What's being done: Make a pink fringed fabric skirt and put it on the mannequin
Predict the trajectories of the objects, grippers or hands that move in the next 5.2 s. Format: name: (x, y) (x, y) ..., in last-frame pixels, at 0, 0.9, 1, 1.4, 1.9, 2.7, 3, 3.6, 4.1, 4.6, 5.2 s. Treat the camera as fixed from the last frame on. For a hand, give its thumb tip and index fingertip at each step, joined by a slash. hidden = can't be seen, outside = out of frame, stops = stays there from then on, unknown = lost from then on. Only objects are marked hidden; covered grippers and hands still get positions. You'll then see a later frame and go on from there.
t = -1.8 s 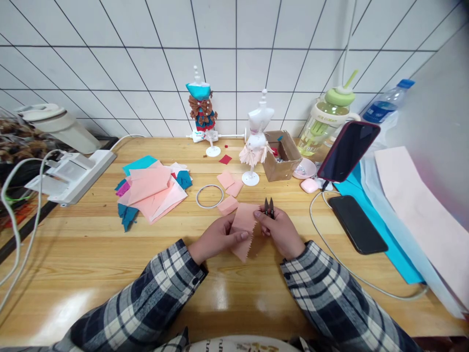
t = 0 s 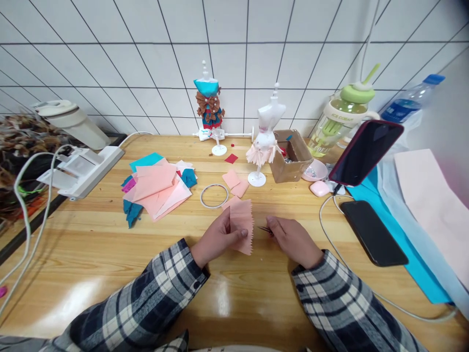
black thread snips: (267, 230) (262, 233) (262, 233) (262, 233) (266, 231) (263, 237) (263, 237) (266, 234) (280, 219) (298, 193) (286, 200)
pink fringed fabric piece: (242, 225) (244, 227) (244, 227) (244, 226) (244, 226) (246, 228) (246, 229) (246, 228) (257, 222) (280, 198) (276, 200)
folded pink fabric piece: (229, 203) (229, 203) (229, 203) (229, 203) (229, 203) (229, 203) (229, 203) (229, 203) (229, 203) (234, 206) (239, 215)
left hand: (249, 231)/(248, 209) (252, 234)/(249, 211) (252, 234)/(249, 211) (252, 234)/(249, 210) (251, 234)/(248, 209) (251, 238)/(250, 212) (251, 239)/(250, 213) (251, 238)/(249, 211) (254, 254)/(262, 221) (233, 216)/(233, 209) (232, 211)/(232, 212)
right hand: (268, 217)/(271, 235) (262, 223)/(267, 238) (262, 223)/(267, 238) (263, 223)/(267, 238) (267, 221)/(272, 237) (262, 226)/(268, 241) (262, 226)/(268, 241) (266, 222)/(271, 239) (263, 225)/(266, 220) (285, 196)/(292, 184) (283, 207)/(280, 190)

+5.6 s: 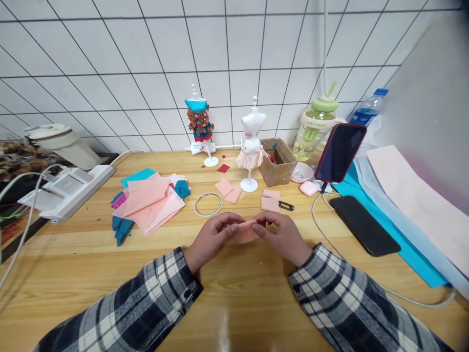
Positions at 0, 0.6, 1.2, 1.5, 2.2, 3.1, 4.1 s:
left hand: (241, 228)/(243, 223) (245, 230)/(242, 219) (248, 237)/(244, 239) (247, 234)/(240, 235) (243, 228)/(244, 225) (243, 220)/(244, 233) (238, 221)/(237, 227)

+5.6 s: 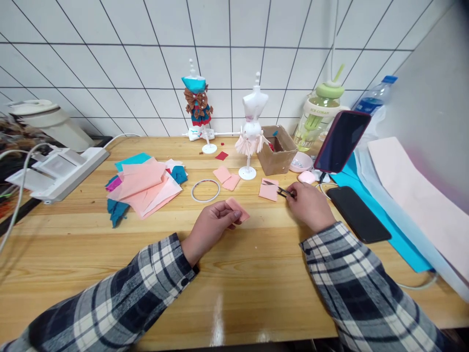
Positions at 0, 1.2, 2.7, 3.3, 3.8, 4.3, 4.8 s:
black thread snips: (283, 193) (245, 209) (244, 224) (244, 215) stops
folded pink fabric piece: (237, 209) (224, 191) (233, 201) (230, 199) (235, 203) stops
left hand: (244, 213)/(241, 215) (228, 194)/(227, 196) (237, 204)/(237, 209) (234, 203)/(234, 203) (240, 208)/(239, 208) (243, 210)/(240, 212) (242, 211)/(241, 211)
right hand: (291, 197)/(288, 193) (245, 211)/(238, 211) (238, 220)/(238, 225) (247, 216)/(244, 228) (246, 216)/(246, 229) (245, 216)/(248, 228) (245, 216)/(251, 227)

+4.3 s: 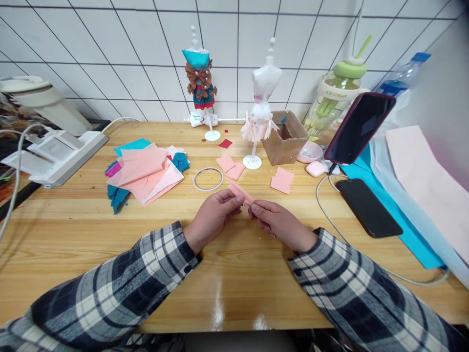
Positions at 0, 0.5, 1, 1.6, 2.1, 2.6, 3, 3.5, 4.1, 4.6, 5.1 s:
right hand: (250, 205)/(252, 218) (249, 206)/(255, 218) (247, 210)/(250, 220) (247, 209)/(244, 215) (247, 210)/(245, 217) (253, 208)/(258, 221) (253, 209)/(257, 222) (252, 209)/(259, 222) (252, 209)/(259, 222) (252, 209)/(261, 222) (247, 209)/(246, 217)

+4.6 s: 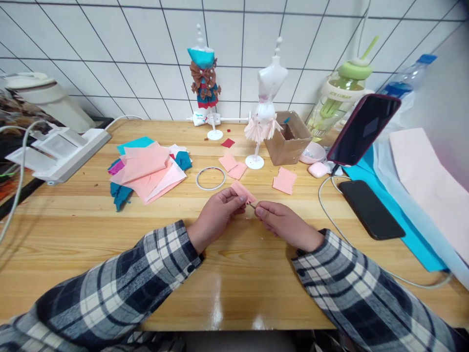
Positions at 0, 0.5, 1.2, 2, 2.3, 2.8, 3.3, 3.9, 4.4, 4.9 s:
right hand: (254, 209)/(264, 222) (250, 209)/(248, 217) (249, 209)/(249, 217) (255, 205)/(252, 219) (256, 206)/(251, 217) (256, 207)/(255, 217) (256, 207)/(258, 220) (256, 207)/(261, 220) (256, 207)/(263, 220) (254, 206)/(257, 219)

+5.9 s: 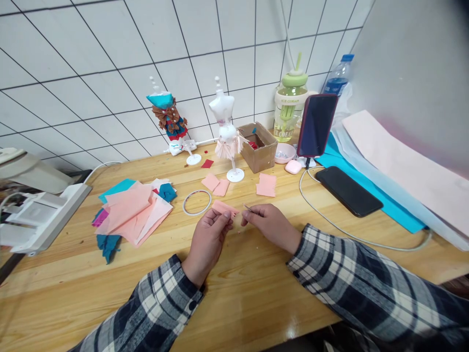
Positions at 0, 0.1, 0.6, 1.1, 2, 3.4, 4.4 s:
black thread snips: (248, 209) (257, 206) (256, 208) (249, 203) (237, 220) stops
right hand: (245, 217)/(243, 222) (250, 216)/(243, 214) (243, 216)/(246, 218) (249, 204)/(245, 212) (237, 226)/(241, 230) (242, 220)/(246, 231) (243, 221)/(248, 233)

